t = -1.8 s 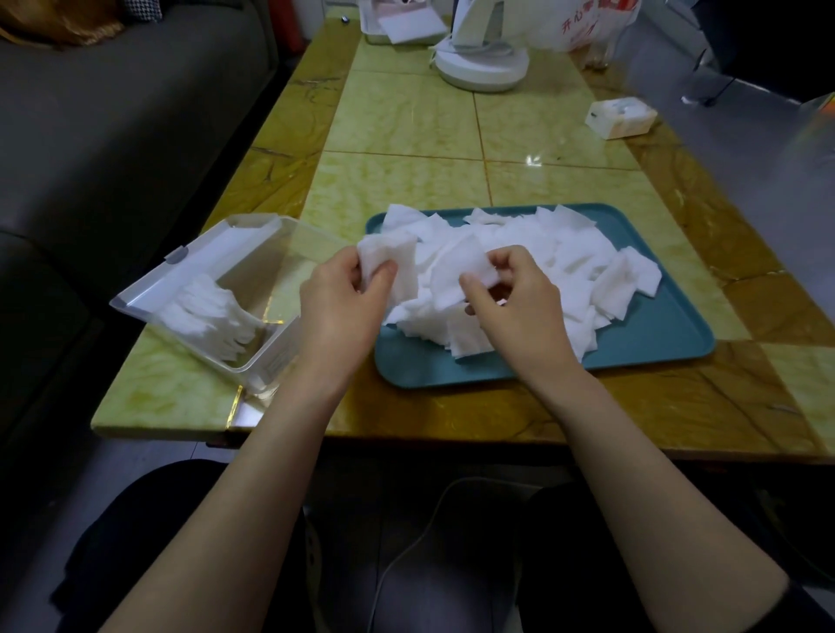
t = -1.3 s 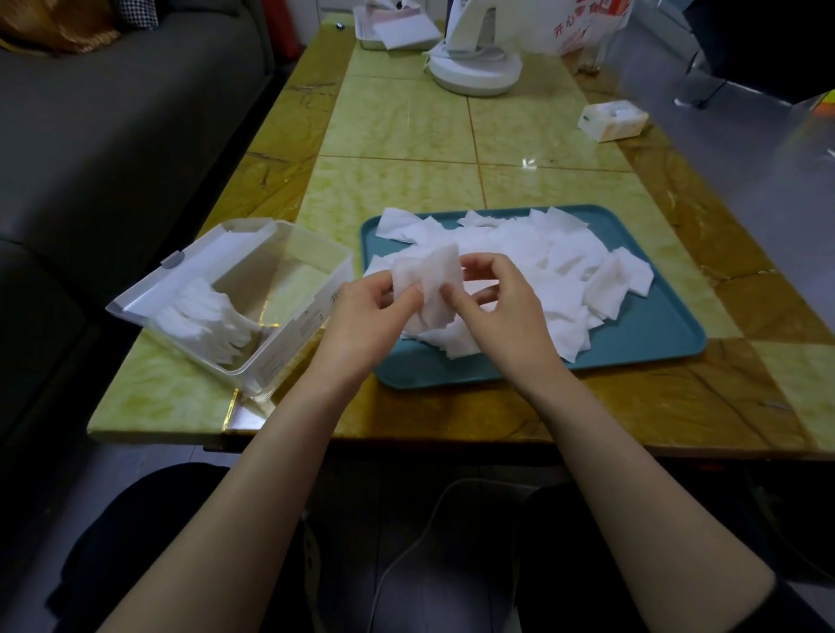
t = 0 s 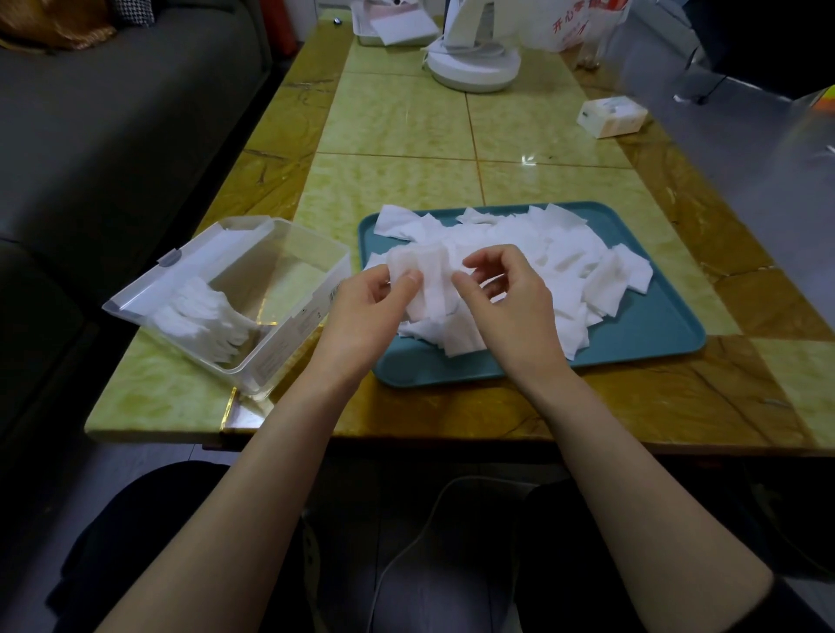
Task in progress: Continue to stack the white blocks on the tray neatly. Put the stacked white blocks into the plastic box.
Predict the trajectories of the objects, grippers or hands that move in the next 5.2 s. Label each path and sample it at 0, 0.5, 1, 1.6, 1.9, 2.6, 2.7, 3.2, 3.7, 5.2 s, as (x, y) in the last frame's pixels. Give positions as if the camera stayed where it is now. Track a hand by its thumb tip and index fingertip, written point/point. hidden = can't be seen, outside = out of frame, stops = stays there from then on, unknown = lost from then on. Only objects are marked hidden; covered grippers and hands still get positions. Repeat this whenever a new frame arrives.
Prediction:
stack of white cotton pads: (421, 279) (423, 283) (423, 284) (402, 273) (398, 275) (439, 293) (444, 293) (440, 289) (415, 295) (222, 295)
left hand: (412, 268)/(429, 276) (415, 270)/(431, 296) (451, 267)/(445, 297) (395, 270)/(408, 271) (391, 270)/(406, 269) (432, 283)/(441, 286) (441, 281)/(445, 289) (450, 289)/(446, 278) (392, 279)/(387, 273) (203, 310)/(180, 275)
right hand: (456, 268)/(464, 263) (439, 284)/(426, 279) (434, 293)/(441, 272) (471, 333)/(458, 289) (464, 315)/(479, 268) (452, 285)/(465, 256) (451, 283)/(463, 257) (451, 278)/(461, 255) (418, 298)/(424, 284) (226, 299)/(225, 286)

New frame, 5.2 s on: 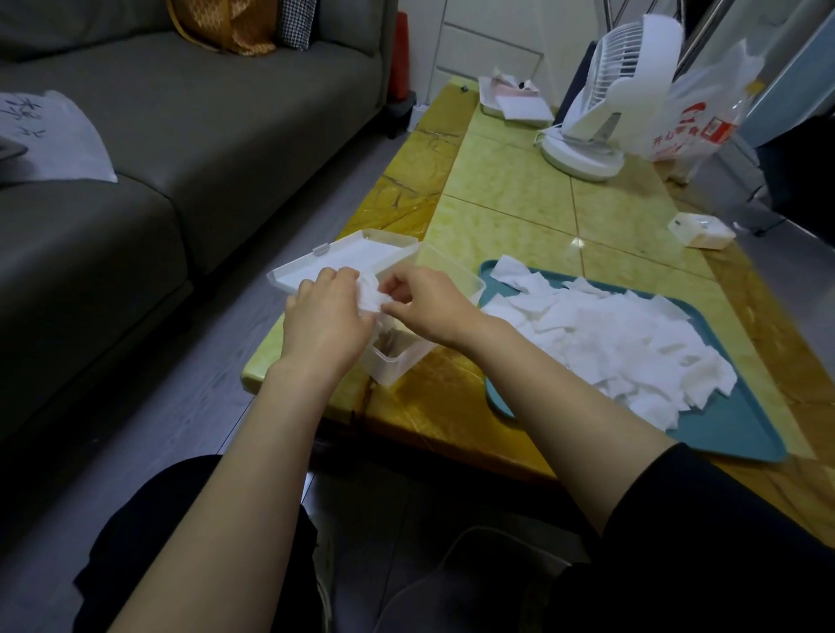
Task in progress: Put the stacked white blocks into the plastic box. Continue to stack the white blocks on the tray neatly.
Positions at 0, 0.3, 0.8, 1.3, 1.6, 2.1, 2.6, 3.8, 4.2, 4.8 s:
stack of white cotton pads: hidden hidden hidden (588, 350) (590, 340) (551, 336) (540, 329) (556, 335) (534, 332) (538, 316)
left hand: (370, 303)/(354, 270) (427, 289)/(433, 264) (524, 373)/(515, 356) (541, 349)/(525, 333) (589, 308)/(578, 345) (552, 321)/(531, 342) (534, 314)/(536, 324) (564, 326)/(562, 334) (523, 330)/(542, 309) (534, 311)/(541, 314)
right hand: (385, 299)/(381, 287) (459, 274)/(449, 255) (548, 362)/(573, 316) (587, 339)/(593, 338) (603, 324)/(600, 330) (593, 334)/(609, 315) (604, 325)/(595, 330) (580, 328)/(583, 331) (570, 311)/(578, 315) (557, 321)/(580, 302)

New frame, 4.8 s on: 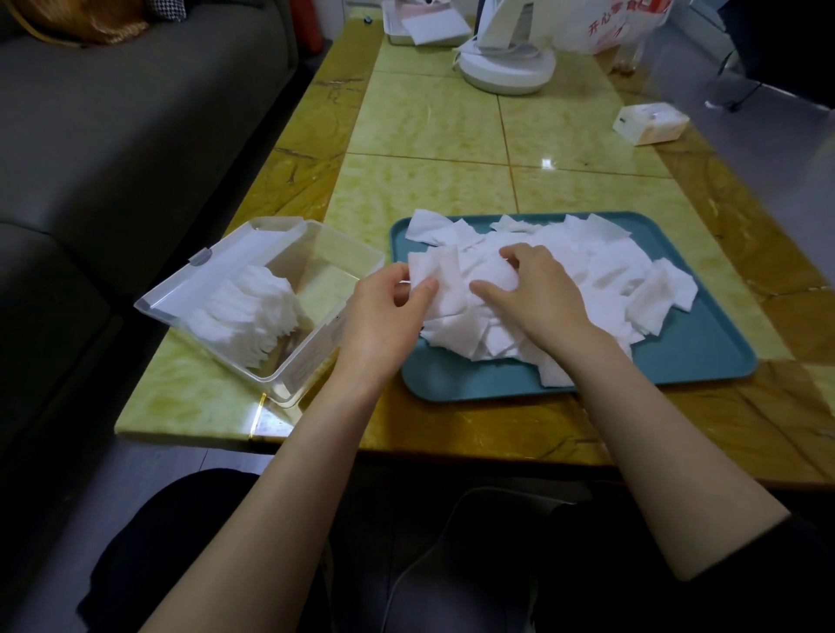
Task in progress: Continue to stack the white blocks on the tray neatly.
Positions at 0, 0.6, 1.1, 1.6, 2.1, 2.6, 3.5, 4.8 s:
stack of white cotton pads: (437, 281) (431, 282) (470, 289) (447, 285) (432, 287) (432, 286) (434, 265) (430, 263)
left hand: (429, 276)/(440, 278) (425, 274)/(430, 288) (447, 284)/(463, 305) (447, 290)/(453, 296) (429, 284)/(434, 294) (428, 282)/(432, 291) (418, 260)/(444, 281) (419, 280)/(429, 301)
right hand: (474, 276)/(501, 246) (493, 260)/(480, 248) (485, 259)/(482, 259) (499, 253)/(500, 237) (502, 252)/(509, 245) (495, 267)/(499, 266) (450, 288)/(438, 276) (452, 287)/(442, 276)

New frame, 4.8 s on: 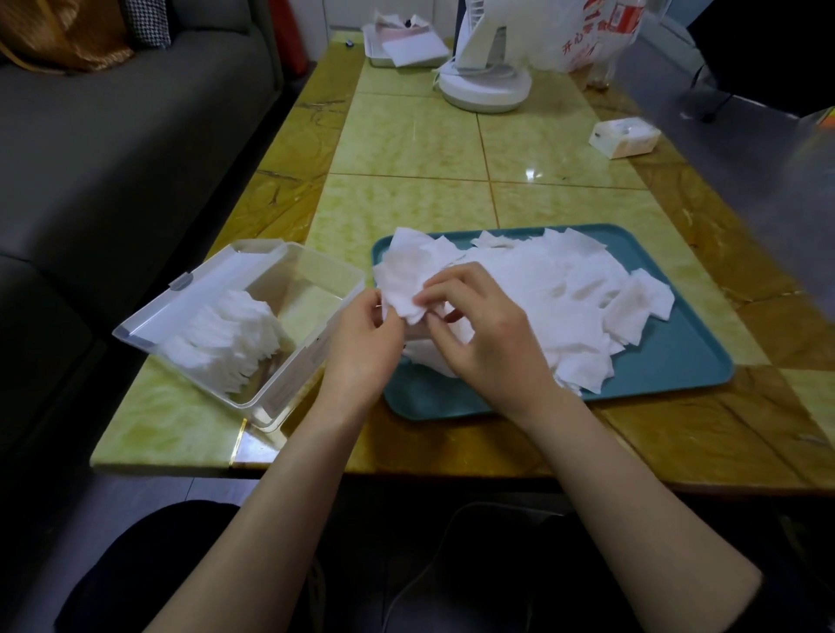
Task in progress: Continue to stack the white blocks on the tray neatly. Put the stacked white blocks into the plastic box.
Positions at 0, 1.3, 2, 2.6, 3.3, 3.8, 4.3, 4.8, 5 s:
stack of white cotton pads: (407, 282) (423, 293) (431, 287) (432, 293) (441, 293) (390, 295) (303, 247) (262, 298) (268, 295)
left hand: (398, 299)/(408, 319) (398, 277)/(414, 296) (404, 279)/(417, 302) (404, 280)/(426, 297) (427, 284)/(432, 305) (370, 301)/(376, 296) (222, 318)/(198, 276) (233, 346)/(202, 308) (229, 342)/(200, 306)
right hand: (429, 306)/(419, 295) (456, 273)/(450, 283) (465, 268)/(466, 279) (443, 284)/(451, 284) (457, 271)/(455, 280) (395, 302)/(397, 282) (300, 243)/(298, 234) (267, 306)/(273, 313) (255, 305)/(256, 300)

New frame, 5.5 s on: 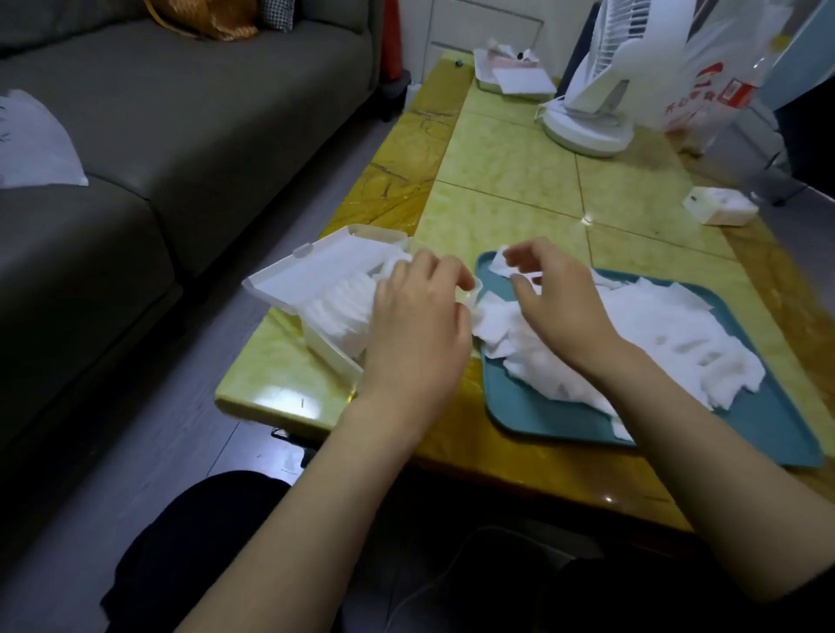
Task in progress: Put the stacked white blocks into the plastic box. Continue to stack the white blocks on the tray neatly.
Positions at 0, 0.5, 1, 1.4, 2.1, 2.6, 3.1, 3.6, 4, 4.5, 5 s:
stack of white cotton pads: hidden (555, 319) (546, 309) (524, 323) (519, 326) (577, 371) (588, 364) (517, 304) (503, 308) (500, 307) (542, 318)
left hand: (451, 295)/(465, 286) (527, 339)/(507, 337) (544, 319)/(531, 289) (522, 320)/(524, 325) (516, 319)/(511, 324) (562, 359)/(550, 381) (612, 346)/(598, 362) (515, 302)/(511, 317) (506, 304)/(489, 318) (499, 300)/(489, 314) (549, 304)/(556, 332)
right hand: (513, 272)/(506, 252) (584, 304)/(575, 312) (562, 323)/(555, 328) (558, 346)/(568, 319) (626, 301)/(611, 299) (577, 352)/(573, 328) (582, 336)/(584, 331) (518, 377)/(532, 324) (513, 354)/(520, 331) (587, 301)/(589, 303) (546, 318)/(555, 330)

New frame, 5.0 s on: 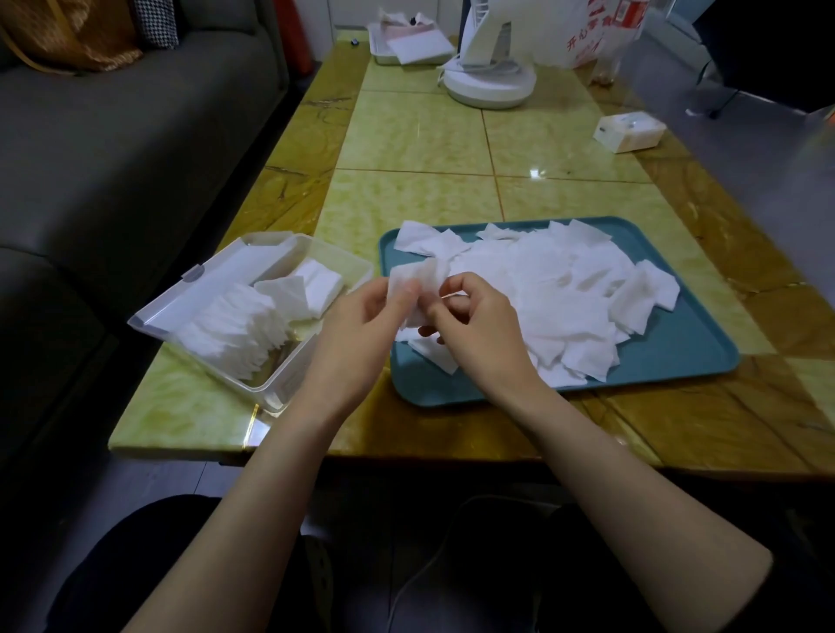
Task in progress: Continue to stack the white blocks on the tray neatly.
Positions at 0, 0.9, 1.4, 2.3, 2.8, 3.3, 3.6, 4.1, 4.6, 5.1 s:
stack of white cotton pads: (414, 288) (393, 285) (386, 285) (401, 288) (386, 282) (388, 283) (384, 282) (420, 299) (387, 283) (382, 283)
white cotton pad: hidden hidden hidden hidden hidden hidden hidden hidden (433, 310) (456, 251)
left hand: (411, 273)/(430, 299) (389, 275)/(396, 299) (383, 274)/(386, 295) (402, 278)/(411, 285) (388, 274)/(399, 287) (390, 273)/(404, 274) (382, 272)/(397, 269) (403, 263)/(434, 291) (387, 272)/(401, 286) (374, 274)/(385, 284)
right hand: (421, 287)/(431, 297) (433, 327)/(449, 294) (448, 298)/(452, 303) (440, 289)/(444, 275) (425, 316)/(427, 285) (438, 265)/(433, 270) (472, 239)/(467, 244) (429, 277)/(433, 279) (424, 316)/(433, 286) (468, 251)/(466, 252)

